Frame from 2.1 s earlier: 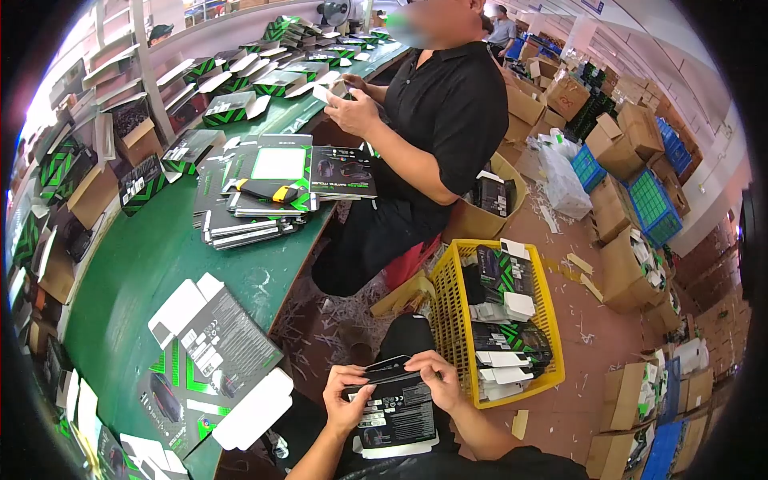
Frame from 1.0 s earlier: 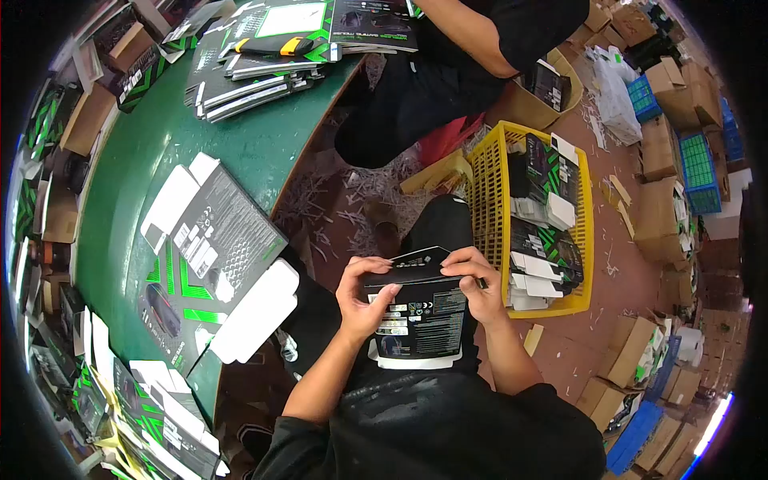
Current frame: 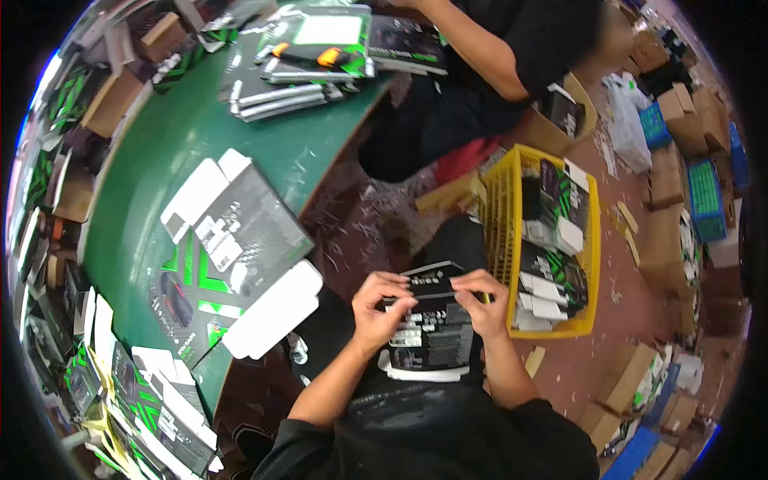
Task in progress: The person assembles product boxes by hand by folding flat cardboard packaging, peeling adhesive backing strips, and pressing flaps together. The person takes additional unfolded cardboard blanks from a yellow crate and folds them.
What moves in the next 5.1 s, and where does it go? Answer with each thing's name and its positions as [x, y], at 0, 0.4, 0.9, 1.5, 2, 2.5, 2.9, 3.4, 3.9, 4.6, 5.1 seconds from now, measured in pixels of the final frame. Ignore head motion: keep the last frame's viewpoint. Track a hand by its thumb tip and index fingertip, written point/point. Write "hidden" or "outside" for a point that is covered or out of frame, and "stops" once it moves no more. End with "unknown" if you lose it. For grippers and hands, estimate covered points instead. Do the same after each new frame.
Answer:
black and green mouse box: [430, 326] [410, 310] [135, 153] [129, 140] stops
black and green mouse box: [228, 262] [228, 262] [228, 262] [234, 253] [203, 256] [246, 355] [332, 453] [232, 349] [313, 431] [270, 385] [252, 363]
small yellow-handled blade: [486, 298] [566, 306] [560, 305] [516, 303] [387, 362] hidden hidden hidden hidden [609, 233] [290, 395]
left hand: [414, 300]/[407, 295] [386, 335]/[329, 280] [88, 220]/[75, 211] [214, 281]/[175, 249] [185, 283]/[131, 254] [209, 379]/[179, 369] [360, 456]/[333, 445] [136, 304]/[168, 304] [294, 304]/[334, 327] [382, 323]/[386, 347] [299, 380]/[306, 373]
right hand: [454, 294]/[457, 287] [586, 307]/[553, 271] unknown

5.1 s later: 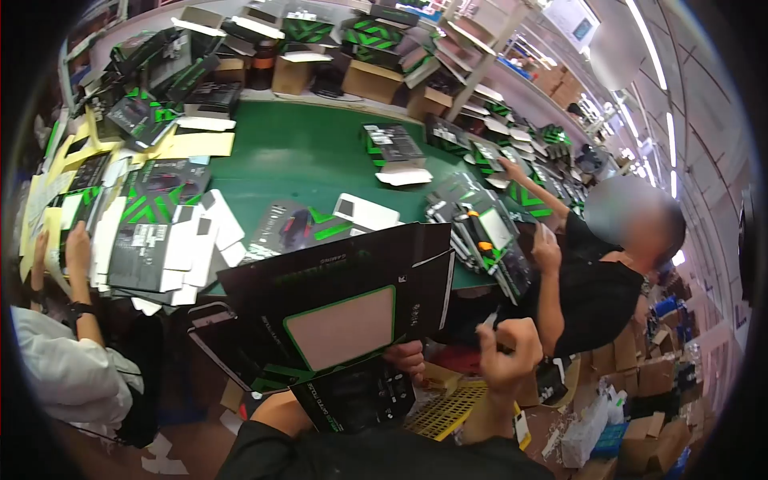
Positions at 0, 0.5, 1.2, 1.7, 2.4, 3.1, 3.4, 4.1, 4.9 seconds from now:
black and green mouse box: [336, 318] [303, 303] [290, 271] [289, 287] [337, 316] [356, 366] [367, 348] [379, 340] [353, 349]
small yellow-handled blade: [498, 328] [441, 327] [407, 284] hidden hidden hidden hidden hidden hidden
left hand: [393, 348]/[387, 350] [346, 355]/[340, 359] [323, 320]/[317, 323] [329, 331]/[327, 335] [350, 270]/[358, 293] [379, 337]/[356, 337] [376, 381]/[350, 323] [357, 372]/[354, 336] [333, 364]/[334, 347]
right hand: [480, 322]/[500, 325] [421, 307]/[440, 311] [379, 276]/[404, 274] [366, 293]/[386, 300] [434, 372]/[457, 365] [383, 370]/[403, 341] [385, 369]/[418, 355] [440, 373]/[440, 345] [387, 392]/[382, 363]

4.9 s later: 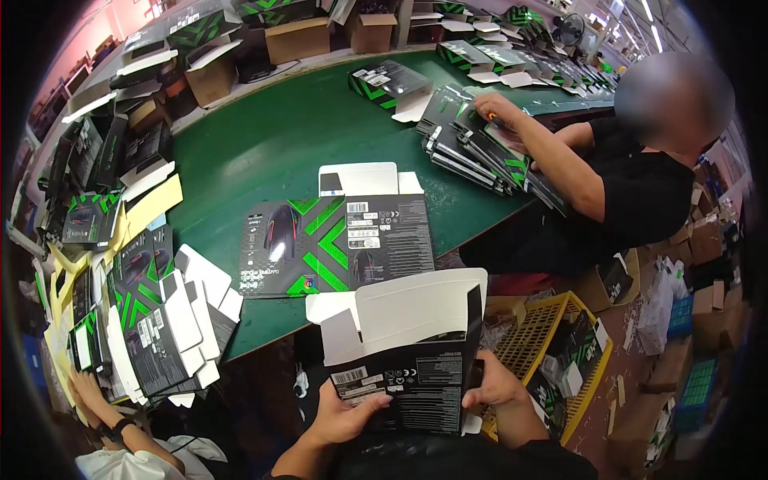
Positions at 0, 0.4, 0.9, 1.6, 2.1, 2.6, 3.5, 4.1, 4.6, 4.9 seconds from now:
black and green mouse box: [402, 366] [394, 353] [400, 357] [379, 388] [382, 402] [389, 400] [388, 398] [395, 394] [315, 130] [351, 90]
small yellow-handled blade: hidden hidden [474, 338] hidden hidden [454, 377] hidden hidden [514, 362] [493, 371]
left hand: [384, 396]/[378, 374] [376, 393]/[370, 356] [374, 384]/[373, 361] [353, 402]/[346, 379] [356, 410]/[340, 372] [361, 404]/[365, 387] [374, 412]/[363, 405] [387, 444]/[335, 381] [263, 149]/[228, 151] [355, 269]/[306, 207]
right hand: [459, 401]/[443, 361] [454, 363]/[476, 319] [452, 346]/[450, 323] [424, 390]/[415, 364] [429, 389]/[425, 370] [421, 381]/[416, 367] [421, 398]/[418, 384] [443, 397]/[430, 379] [541, 351]/[494, 349] [521, 349]/[473, 366]

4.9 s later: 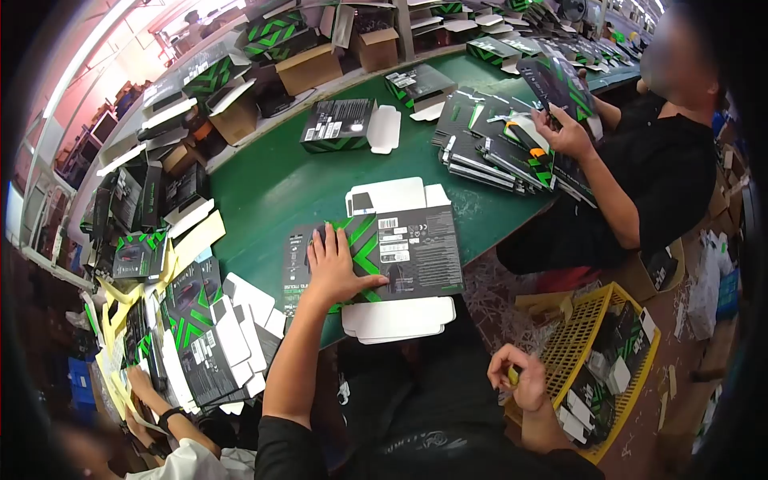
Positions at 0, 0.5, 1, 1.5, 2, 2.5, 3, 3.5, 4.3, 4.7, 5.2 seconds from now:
black and green mouse box: [374, 262] [378, 251] [401, 345] [379, 379] [391, 324] [353, 372] [372, 364] [358, 351] [362, 356] [360, 369] [314, 354]
small yellow-handled blade: [512, 376] hidden hidden hidden hidden [478, 296] [496, 311] [510, 322] [494, 309] [495, 324] hidden
left hand: [385, 284]/[336, 231] [369, 255]/[334, 211] [405, 363]/[393, 312] [422, 389]/[411, 353] [291, 280]/[310, 270] [421, 364]/[418, 376] [442, 368]/[433, 379] [434, 369]/[423, 375] [438, 380]/[424, 384] [433, 376]/[425, 384] [393, 362]/[391, 368]
right hand: [538, 353]/[495, 371] [474, 370]/[476, 381] [481, 376]/[497, 368] [435, 357]/[456, 354] [554, 360]/[583, 338] [447, 288]/[475, 287] [458, 328]/[493, 326] [484, 318]/[505, 318] [466, 305]/[486, 302] [458, 336]/[489, 319] [470, 352]/[490, 355]

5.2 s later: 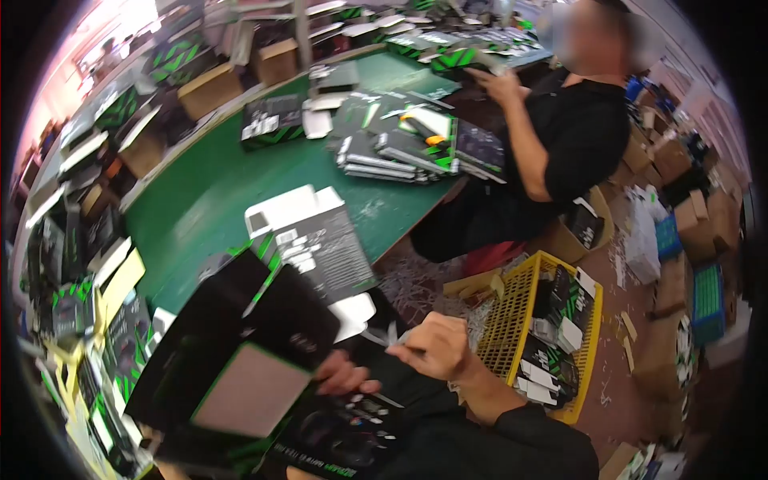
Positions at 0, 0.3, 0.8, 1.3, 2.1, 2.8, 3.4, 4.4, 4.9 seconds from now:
black and green mouse box: [246, 378] [292, 350] [425, 376] [447, 351] [381, 388] [358, 372] [360, 388] [372, 386] [356, 400]
small yellow-handled blade: hidden hidden hidden hidden hidden [433, 336] [398, 341] [424, 365] [413, 378]
left hand: [319, 371]/[318, 376] [266, 326]/[284, 336] [403, 352]/[382, 359] [436, 421]/[358, 352] [356, 423]/[337, 385] [338, 409]/[337, 380] [341, 380]/[269, 353] [352, 392]/[336, 377] [340, 426]/[350, 405]
right hand: [393, 346]/[415, 344] [453, 344]/[472, 305] [431, 371]/[445, 342] [447, 406]/[463, 377] [452, 433]/[426, 389] [406, 349]/[395, 328] [388, 375]/[388, 330] [393, 371]/[399, 353] [389, 385]/[385, 379]

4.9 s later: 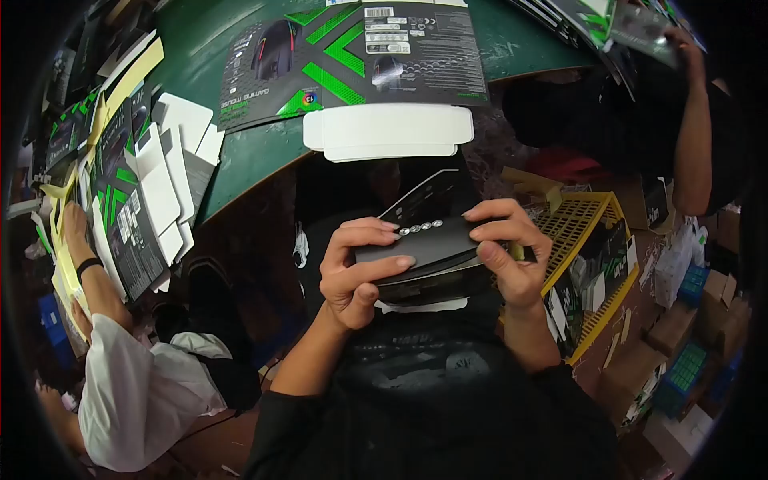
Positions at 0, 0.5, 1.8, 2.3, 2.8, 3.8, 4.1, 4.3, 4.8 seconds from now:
black and green mouse box: [420, 254] [427, 264] [433, 264] outside outside stops
black and green mouse box: [354, 62] [354, 62] [354, 62] [354, 62] [357, 54] [484, 137] [469, 308] [457, 342] [459, 354]
small yellow-handled blade: [516, 251] hidden [512, 295] [613, 256] hidden hidden hidden hidden [545, 446]
left hand: [383, 291]/[405, 259] [407, 308]/[399, 288] [409, 305]/[359, 260] outside [367, 62]/[308, 0] [519, 146]/[538, 93] [544, 316]/[543, 296] [531, 373]/[532, 358] [539, 348]/[533, 316]
right hand: [475, 248]/[474, 236] [498, 286]/[479, 261] [453, 296]/[467, 270] [602, 224]/[601, 208] [578, 212]/[548, 199] [687, 283]/[722, 291] [649, 340]/[666, 362] [623, 381]/[634, 397] [561, 447]/[580, 444]

